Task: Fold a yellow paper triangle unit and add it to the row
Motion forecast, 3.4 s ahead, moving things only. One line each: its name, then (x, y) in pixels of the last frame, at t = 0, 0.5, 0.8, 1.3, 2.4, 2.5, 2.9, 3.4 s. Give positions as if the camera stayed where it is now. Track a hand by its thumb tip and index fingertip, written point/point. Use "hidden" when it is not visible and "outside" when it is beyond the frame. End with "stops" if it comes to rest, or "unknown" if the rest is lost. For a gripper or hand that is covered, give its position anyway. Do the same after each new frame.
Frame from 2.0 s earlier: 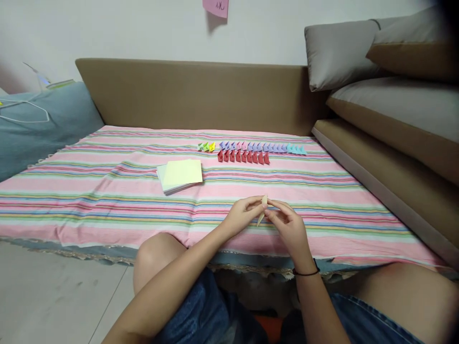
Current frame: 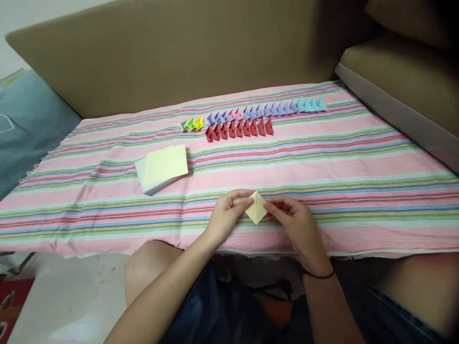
left hand: (257, 199)/(257, 195) (254, 203)/(254, 197) (262, 214)/(265, 201) (253, 207)/(258, 190) (257, 212)/(261, 197) (258, 214)/(260, 197) (260, 219)/(259, 197) (261, 220)/(258, 193)
right hand: (266, 202)/(264, 202) (264, 205)/(265, 207) (265, 205)/(265, 205) (264, 234)/(257, 215) (266, 238)/(256, 225) (266, 240)/(256, 225) (270, 246)/(259, 224) (263, 237)/(260, 218)

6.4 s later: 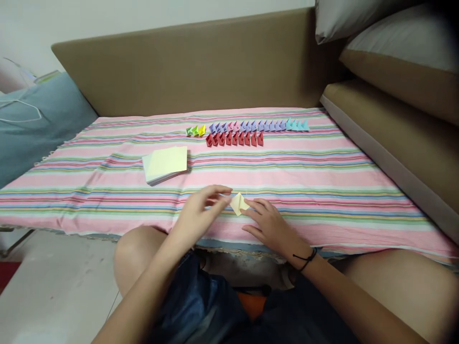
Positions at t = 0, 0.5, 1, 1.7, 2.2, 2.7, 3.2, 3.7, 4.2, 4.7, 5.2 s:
pale yellow folded paper: (239, 204) (240, 205) (254, 208) (253, 209) stops
left hand: (233, 202)/(232, 190) (239, 204)/(235, 203) (251, 205)/(252, 202) (246, 213)/(250, 216) (241, 211)/(250, 221) (249, 215)/(253, 219) (248, 214)/(251, 218) (250, 215)/(252, 217) (251, 217)/(253, 219) (246, 217)/(247, 214) (244, 236)/(248, 219)
right hand: (243, 226)/(240, 212) (249, 209)/(245, 203) (263, 201)/(261, 193) (261, 211)/(256, 211) (261, 217)/(249, 214) (260, 215)/(250, 214) (261, 215)/(251, 214) (258, 216)/(251, 214) (255, 218)/(252, 216) stops

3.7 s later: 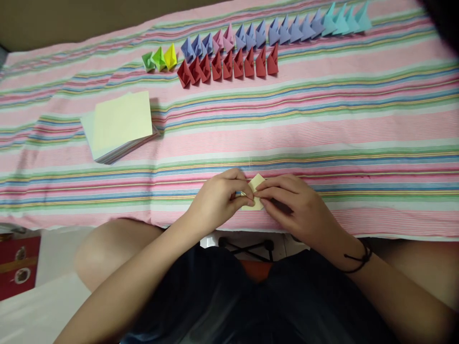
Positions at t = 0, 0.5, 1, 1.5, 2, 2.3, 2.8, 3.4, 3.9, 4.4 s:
left hand: (252, 199)/(255, 202) (254, 201)/(256, 204) (247, 205)/(248, 200) (244, 228)/(249, 204) (239, 223)/(244, 202) (238, 222)/(245, 202) (237, 214)/(244, 197) (236, 215)/(243, 198) (235, 214)/(240, 197) (239, 195)/(244, 190)
right hand: (265, 201)/(255, 199) (261, 203)/(256, 200) (258, 205)/(255, 196) (259, 204)/(255, 197) (258, 203)/(255, 197) (256, 202)/(256, 197) stops

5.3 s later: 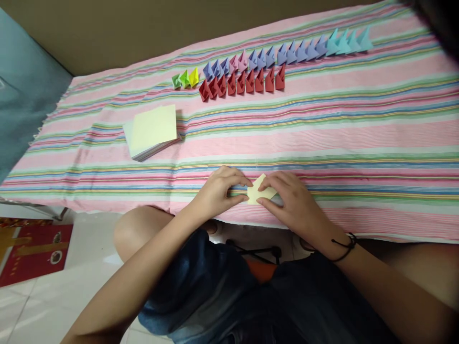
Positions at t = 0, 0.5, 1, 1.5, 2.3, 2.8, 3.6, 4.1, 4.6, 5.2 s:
left hand: (251, 199)/(255, 188) (251, 193)/(255, 187) (255, 198)/(254, 188) (259, 202)/(254, 187) (252, 200)/(255, 199) (253, 209)/(258, 198) (259, 192)/(260, 196) (262, 194)/(260, 194) (261, 199)/(260, 201) (258, 193)/(257, 195)
right hand: (260, 197)/(261, 193) (260, 197)/(261, 193) (260, 197)/(260, 193) (263, 193)/(261, 193) (261, 199)/(261, 193) (263, 199)/(260, 192) (262, 206)/(260, 191) (266, 203)/(262, 193) (267, 200)/(264, 204) (265, 199)/(264, 204)

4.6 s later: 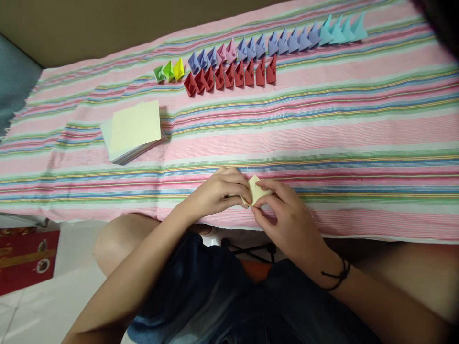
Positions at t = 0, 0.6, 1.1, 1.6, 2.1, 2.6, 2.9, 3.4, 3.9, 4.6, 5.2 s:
left hand: (253, 205)/(252, 206) (250, 198)/(249, 199) (255, 192)/(249, 194) (252, 192)/(251, 188) (245, 196)/(256, 185) (244, 195)/(260, 183) (247, 195)/(261, 182) (252, 192)/(261, 181) (246, 195)/(260, 183) stops
right hand: (260, 205)/(256, 209) (258, 204)/(256, 209) (260, 200)/(257, 203) (261, 218)/(247, 207) (259, 216)/(250, 206) (259, 218)/(251, 204) (259, 218)/(251, 205) (259, 217)/(251, 205) (259, 217)/(248, 206) (259, 216)/(247, 205) (261, 219)/(251, 208)

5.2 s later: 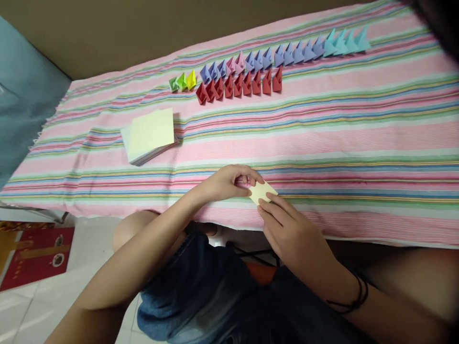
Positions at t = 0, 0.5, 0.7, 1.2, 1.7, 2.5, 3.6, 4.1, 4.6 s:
left hand: (252, 194)/(264, 186) (259, 191)/(262, 186) (253, 192)/(264, 186) (261, 213)/(261, 195) (261, 193)/(257, 198) (271, 193)/(267, 183) (253, 190)/(268, 196) (256, 187)/(265, 193) (254, 185)/(265, 189)
right hand: (266, 218)/(256, 208) (268, 218)/(257, 209) (268, 218)/(258, 212) (285, 192)/(266, 188) (279, 188)/(274, 184) (275, 191)/(276, 168) (272, 192)/(265, 191) (269, 193)/(271, 199) (268, 195)/(272, 201)

